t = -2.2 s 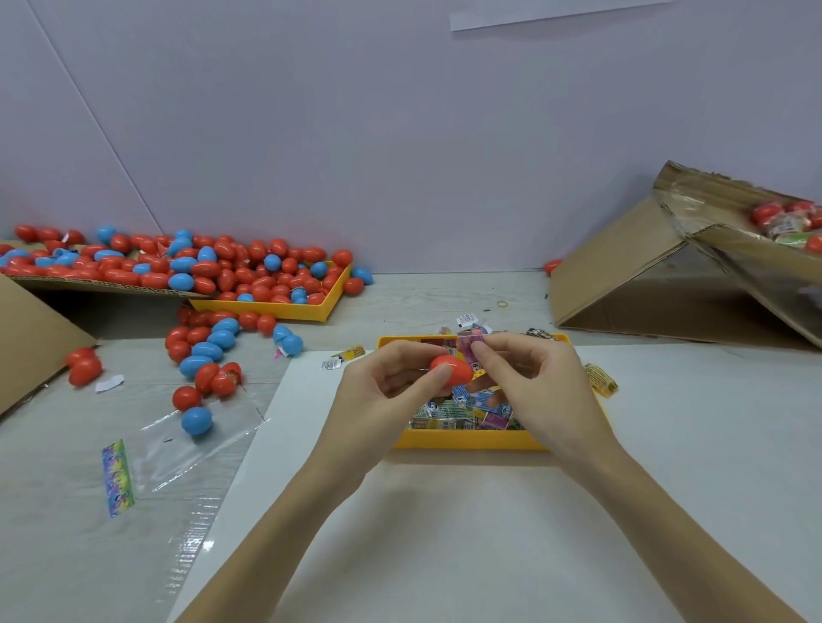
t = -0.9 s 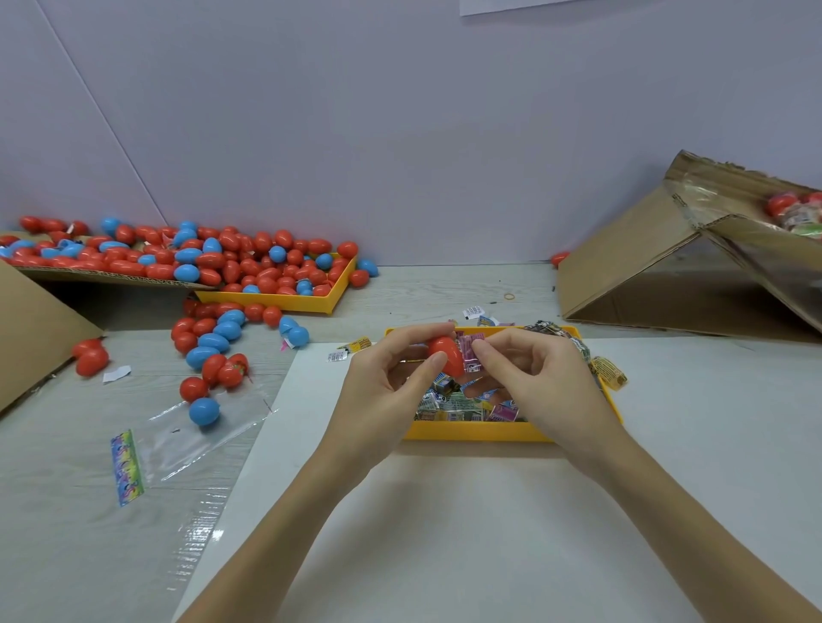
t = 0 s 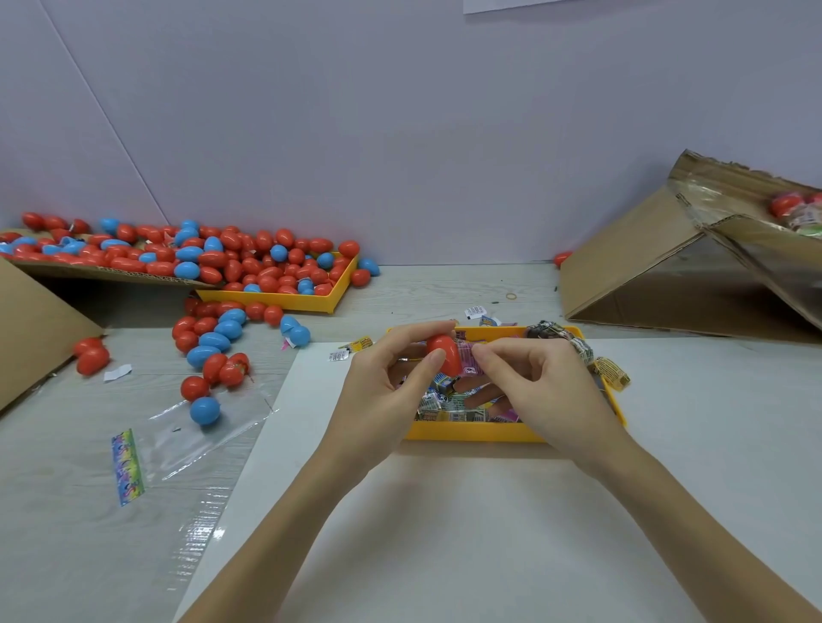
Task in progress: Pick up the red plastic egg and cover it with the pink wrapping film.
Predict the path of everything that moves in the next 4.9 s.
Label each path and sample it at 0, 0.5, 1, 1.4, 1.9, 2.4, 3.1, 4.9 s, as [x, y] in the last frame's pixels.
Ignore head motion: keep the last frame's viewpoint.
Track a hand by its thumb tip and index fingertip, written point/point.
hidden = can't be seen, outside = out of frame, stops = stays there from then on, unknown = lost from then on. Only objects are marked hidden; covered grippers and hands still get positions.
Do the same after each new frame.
left hand: [439, 349]/[456, 323] [444, 351]/[451, 322] [451, 355]/[451, 325] [449, 356]/[452, 321] [452, 354]/[452, 321] [451, 353]/[454, 317] [453, 368]/[447, 314] [371, 324]/[381, 315]
right hand: [477, 347]/[458, 358] [479, 347]/[459, 350] [474, 350]/[456, 352] [475, 347]/[461, 340] [476, 347]/[464, 335] [477, 346]/[462, 334] [469, 350]/[443, 355] [548, 304]/[520, 288]

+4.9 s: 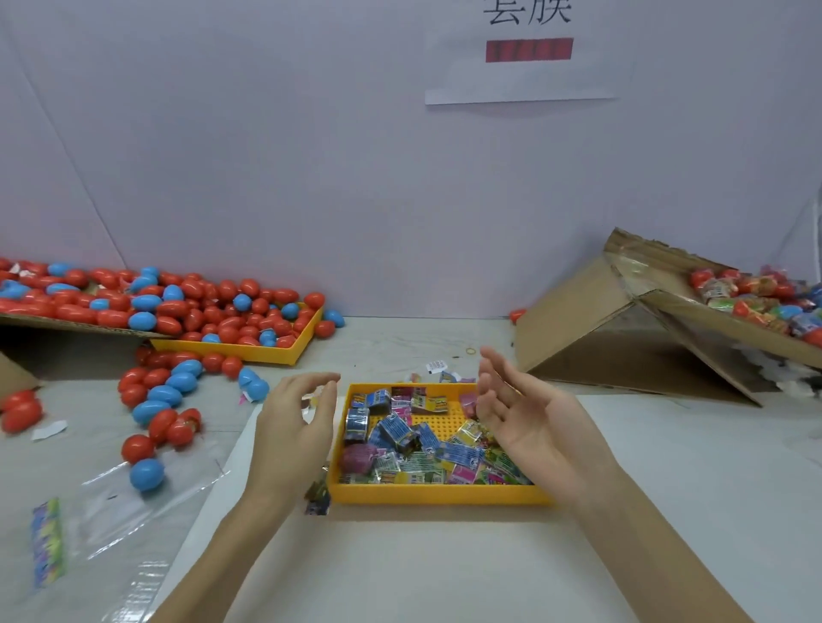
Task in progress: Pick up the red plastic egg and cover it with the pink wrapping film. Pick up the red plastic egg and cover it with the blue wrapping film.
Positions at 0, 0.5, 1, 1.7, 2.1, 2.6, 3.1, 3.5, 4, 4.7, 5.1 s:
red plastic egg: hidden hidden hidden [382, 399] [390, 401] [430, 428] [428, 430] [423, 430] [417, 416] [410, 411] [410, 410]
blue wrapping film: hidden hidden hidden [450, 451] [448, 449] [450, 399] [442, 404] [438, 409] [436, 399] [434, 395] [433, 390]
left hand: [329, 382]/[340, 372] [274, 327]/[290, 313] [265, 329]/[272, 322] [393, 405]/[393, 372] [398, 412]/[395, 358] [428, 435]/[426, 411] [423, 430]/[421, 390] [419, 425]/[424, 391] [410, 411]/[420, 392] [407, 409]/[417, 385] [402, 409]/[417, 382]
right hand: [498, 366]/[472, 350] [474, 381]/[448, 372] [476, 384]/[450, 378] [437, 451]/[448, 442] [451, 434]/[450, 434] [455, 383]/[453, 402] [451, 393]/[444, 408] [446, 399]/[440, 415] [443, 397]/[437, 413] [437, 407]/[441, 384] [435, 404]/[436, 385]

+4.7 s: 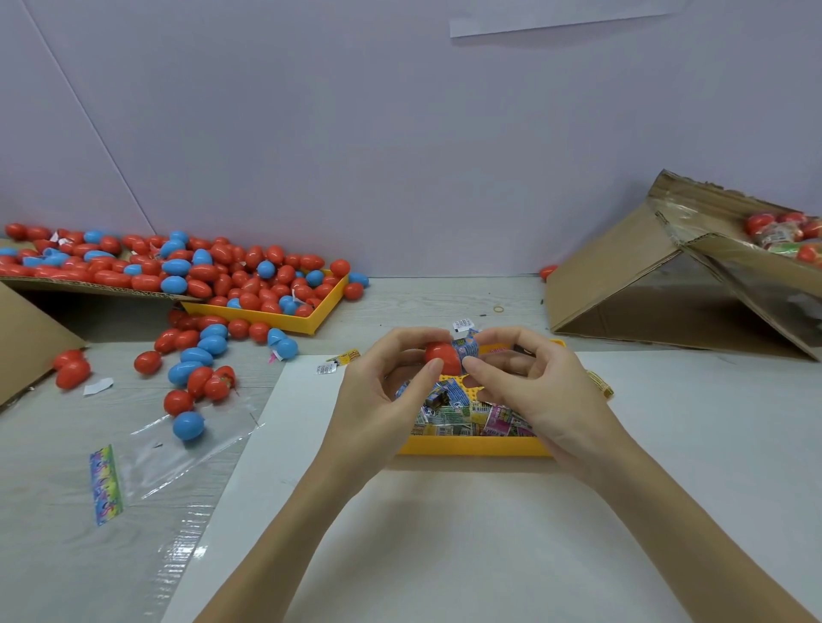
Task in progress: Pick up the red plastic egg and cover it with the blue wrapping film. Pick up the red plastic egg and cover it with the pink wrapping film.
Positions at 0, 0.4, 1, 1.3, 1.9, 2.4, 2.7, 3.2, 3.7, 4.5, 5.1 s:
red plastic egg: [443, 358] [443, 357] [441, 357] [441, 358] [446, 358] [458, 369] [457, 365] [753, 206] stops
blue wrapping film: [466, 347] [465, 342] [464, 349] [464, 352] [466, 362] [470, 372] [467, 369] [754, 204] stops
red plastic egg: hidden hidden hidden hidden hidden hidden hidden hidden hidden [356, 284] [432, 366]
left hand: [437, 362]/[448, 338] [433, 362]/[447, 335] [431, 361]/[445, 334] [432, 359]/[446, 332] [447, 376]/[447, 323] [447, 381]/[444, 335] [445, 374]/[447, 331] [422, 356]/[432, 351] [348, 301]/[348, 298] [366, 288]/[362, 271] [445, 386]/[443, 330]
right hand: [470, 359]/[472, 338] [467, 357]/[468, 339] [463, 361]/[463, 342] [462, 362]/[457, 337] [463, 358]/[440, 365] [467, 353]/[443, 370] [469, 345]/[442, 373] [703, 198]/[631, 201] [547, 326]/[511, 348] [504, 366]/[495, 379] [491, 405]/[490, 401]

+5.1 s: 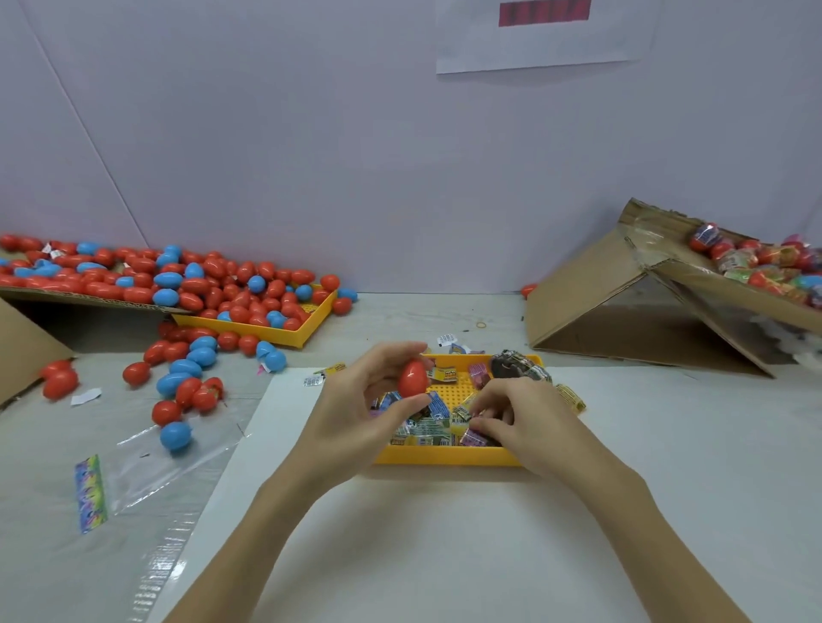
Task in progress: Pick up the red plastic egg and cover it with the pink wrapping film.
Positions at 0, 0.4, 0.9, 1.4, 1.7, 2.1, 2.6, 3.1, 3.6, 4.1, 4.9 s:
red plastic egg: [412, 379] [430, 389] [425, 393] [438, 395] [440, 398] [437, 395] [432, 388] [432, 384] [430, 380] [436, 373] [438, 372]
pink wrapping film: [477, 433] [467, 401] [461, 386] [466, 384] [463, 375] [456, 377] [450, 376] [448, 370] [448, 369] [453, 374] [451, 380]
left hand: [424, 398]/[423, 345] [443, 405]/[442, 375] [428, 382]/[438, 379] [441, 392]/[448, 368] [441, 397]/[451, 366] [439, 394]/[447, 363] [438, 389]/[443, 360] [437, 384]/[440, 356] [435, 382]/[432, 361] [449, 396]/[437, 343] [429, 382]/[440, 344]
right hand: [469, 417]/[469, 413] [463, 392]/[473, 408] [472, 378]/[469, 378] [471, 366]/[473, 381] [471, 367]/[467, 379] [466, 368]/[458, 379] [456, 376]/[453, 376] [460, 378]/[456, 369] [454, 383]/[451, 366] [454, 377]/[443, 368] [453, 377]/[443, 370]

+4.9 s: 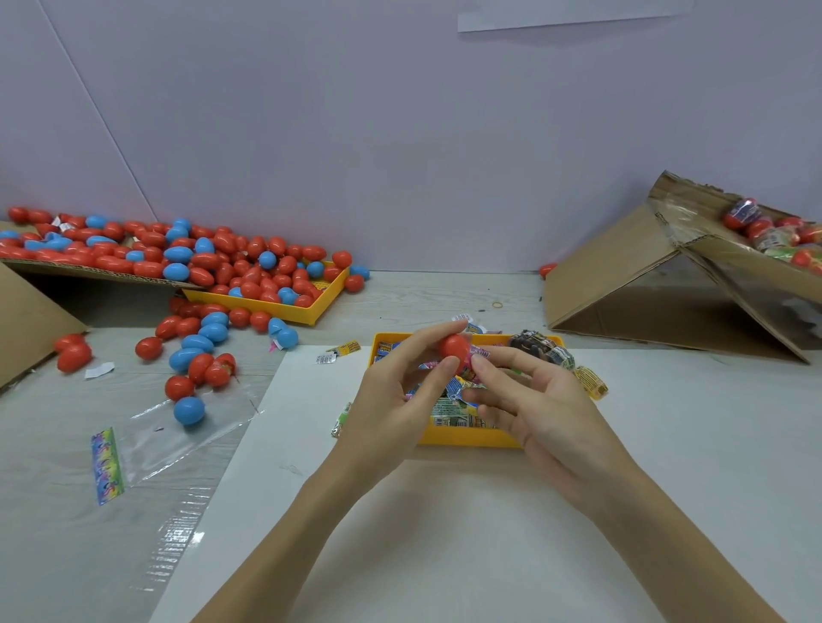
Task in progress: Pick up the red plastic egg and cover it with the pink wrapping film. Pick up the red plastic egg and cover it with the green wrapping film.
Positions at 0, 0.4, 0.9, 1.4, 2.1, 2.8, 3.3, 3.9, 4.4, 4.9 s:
red plastic egg: [457, 351] [457, 355] [458, 373] [464, 367] [465, 371] [467, 377] [466, 374] [756, 229] stops
pink wrapping film: [474, 358] [471, 362] [470, 381] [470, 379] [468, 376] [472, 382] [468, 379] hidden hidden hidden
left hand: [449, 361]/[461, 322] [466, 378]/[458, 322] [448, 384]/[452, 337] [462, 372]/[464, 334] [454, 353]/[472, 344] [456, 360]/[477, 341] [457, 358]/[474, 345] [401, 330]/[435, 355] [323, 263]/[315, 258] [305, 267]/[304, 261]
right hand: [475, 356]/[464, 349] [476, 355]/[454, 353] [472, 376]/[449, 383] [473, 361]/[448, 367] [467, 357]/[440, 367] [469, 355]/[437, 367] [468, 346]/[427, 373] [629, 219]/[579, 221] [492, 344]/[471, 359] [495, 350]/[480, 360]

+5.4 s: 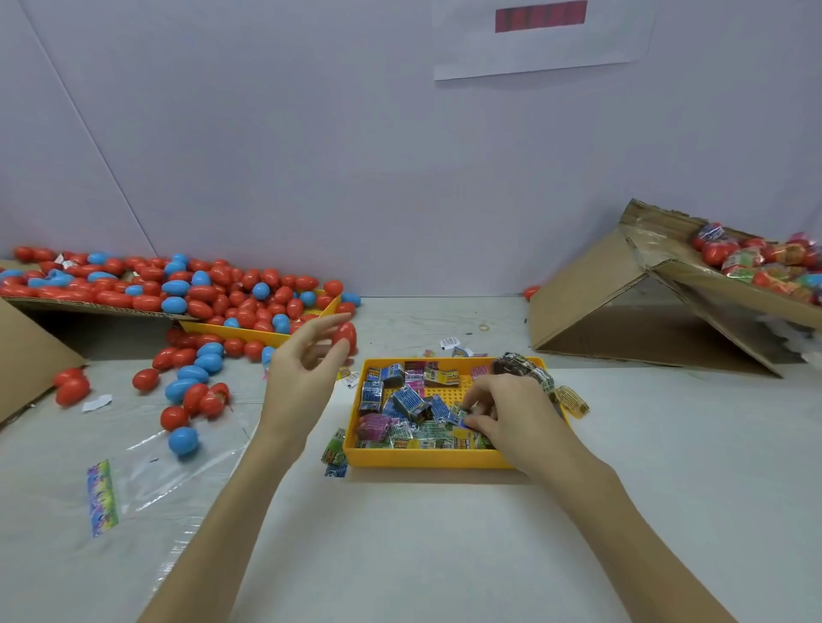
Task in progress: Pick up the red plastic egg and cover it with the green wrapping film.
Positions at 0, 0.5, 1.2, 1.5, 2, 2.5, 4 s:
red plastic egg: [344, 338] [392, 375] [407, 387] [406, 397] [392, 381] [415, 397] [425, 375]
green wrapping film: hidden [476, 405] [451, 385] [441, 398] [434, 387] [455, 368] [443, 377]
left hand: [346, 339]/[350, 315] [400, 382]/[392, 354] [418, 386]/[424, 364] [422, 385]/[429, 349] [416, 391]/[416, 384] [432, 397]/[422, 376] [437, 398]/[424, 346]
right hand: [463, 411]/[464, 406] [463, 395]/[464, 401] [446, 380]/[451, 398] [440, 380]/[435, 398] [453, 363]/[429, 370] [459, 367]/[450, 373] [440, 370]/[429, 370]

